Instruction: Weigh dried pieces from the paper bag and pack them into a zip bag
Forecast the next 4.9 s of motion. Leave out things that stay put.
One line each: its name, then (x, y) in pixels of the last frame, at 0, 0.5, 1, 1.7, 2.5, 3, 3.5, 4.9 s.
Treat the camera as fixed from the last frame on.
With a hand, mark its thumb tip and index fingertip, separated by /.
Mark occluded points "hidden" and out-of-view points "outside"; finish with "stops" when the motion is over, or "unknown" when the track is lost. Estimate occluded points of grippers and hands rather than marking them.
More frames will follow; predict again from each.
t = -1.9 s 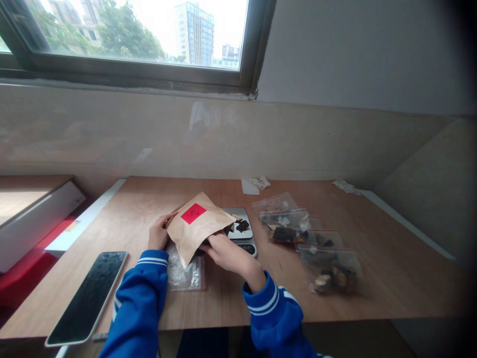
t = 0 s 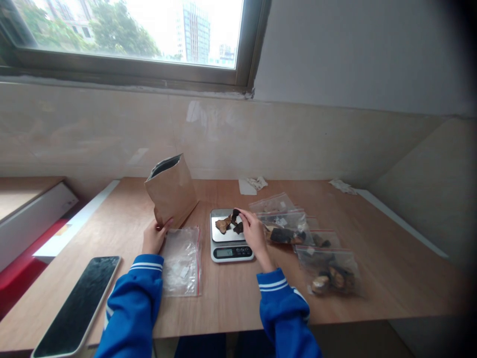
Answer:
brown paper bag with red label: (172, 191) (171, 192) (171, 192) (172, 192) (190, 212) (195, 219) (189, 214) (193, 213)
left hand: (173, 221)/(169, 224) (173, 221)/(169, 223) (173, 221)/(169, 222) (173, 221)/(169, 222) (173, 226)/(173, 213) stops
right hand: (243, 215)/(234, 209) (226, 210)/(221, 207) (248, 215)/(245, 201) (236, 216)/(231, 205) (207, 217)/(199, 221) unknown

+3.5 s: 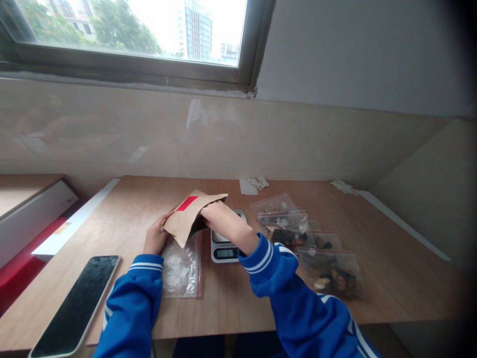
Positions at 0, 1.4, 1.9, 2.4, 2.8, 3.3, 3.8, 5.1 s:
brown paper bag with red label: (189, 214) (193, 213) (196, 222) (189, 216) (184, 198) (183, 197) (183, 193) (182, 192)
handful of brown dried slices: hidden hidden hidden hidden (232, 221) (222, 231) (244, 231) (242, 234)
right hand: (200, 215)/(189, 218) (209, 214)/(200, 220) (189, 223)/(183, 220) (192, 224)/(185, 225) (239, 224)/(234, 218) (223, 238)/(212, 231) (250, 237)/(248, 229) (259, 238)/(249, 232)

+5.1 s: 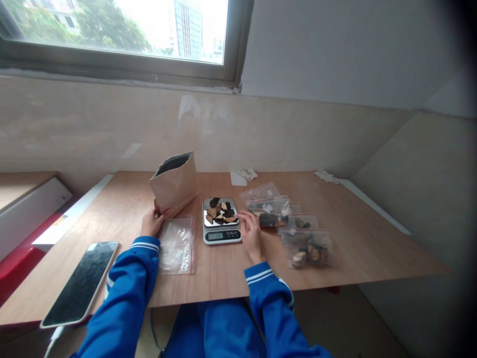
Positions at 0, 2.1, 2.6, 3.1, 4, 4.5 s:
brown paper bag with red label: (175, 185) (182, 205) (183, 209) (181, 208) (174, 189) (171, 186)

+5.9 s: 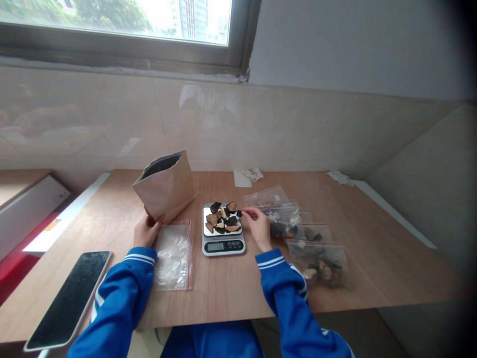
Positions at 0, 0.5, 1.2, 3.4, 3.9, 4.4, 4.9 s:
brown paper bag with red label: (166, 187) (167, 188) (166, 187) (186, 217) (187, 219) (180, 213) (177, 198)
right hand: (245, 211)/(244, 211) (265, 244)/(259, 242) (269, 254)/(264, 251) unknown

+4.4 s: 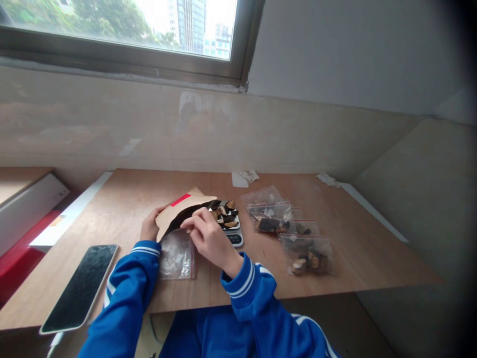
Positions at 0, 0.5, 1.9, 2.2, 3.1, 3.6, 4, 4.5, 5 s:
brown paper bag with red label: (183, 210) (179, 196) (178, 195) (177, 194) (177, 194) (175, 192) (169, 187) stops
flat black dried piece: hidden hidden (252, 235) (252, 235) (252, 235) (253, 238) (254, 240) (252, 237) (238, 215)
left hand: (169, 219)/(169, 209) (167, 217)/(165, 214) (168, 216)/(164, 215) (168, 216)/(164, 216) (168, 216)/(164, 216) (167, 214)/(162, 214) (164, 212)/(159, 215) stops
right hand: (198, 229)/(186, 229) (241, 210)/(243, 210) (262, 240)/(263, 238) (244, 214)/(245, 215) (256, 230)/(250, 227) (258, 244)/(252, 240) (261, 242)/(257, 238) (257, 243)/(255, 237) (241, 217)/(241, 215)

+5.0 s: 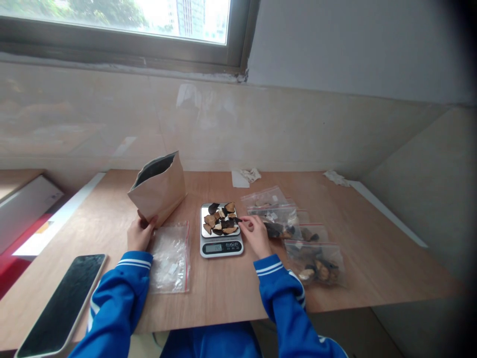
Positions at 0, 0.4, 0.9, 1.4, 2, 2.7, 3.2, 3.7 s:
brown paper bag with red label: (160, 189) (159, 188) (161, 189) (164, 193) (164, 178) stops
clear zip bag with red seal: (169, 259) (169, 259) (169, 259) (169, 259) (169, 259) (167, 255) (171, 255) (178, 251)
left hand: (156, 217)/(152, 219) (157, 217)/(152, 217) (156, 217)/(146, 210) (158, 222)/(131, 203) (159, 200)/(140, 185) (185, 256)/(187, 246) (181, 257)/(177, 236) (159, 243)/(164, 238)
right hand: (241, 223)/(241, 220) (258, 233)/(250, 228) (268, 262)/(259, 261) (268, 263)/(258, 262) (268, 262)/(258, 261) (264, 264)/(254, 263) (185, 256)/(183, 255) (217, 239)/(216, 244)

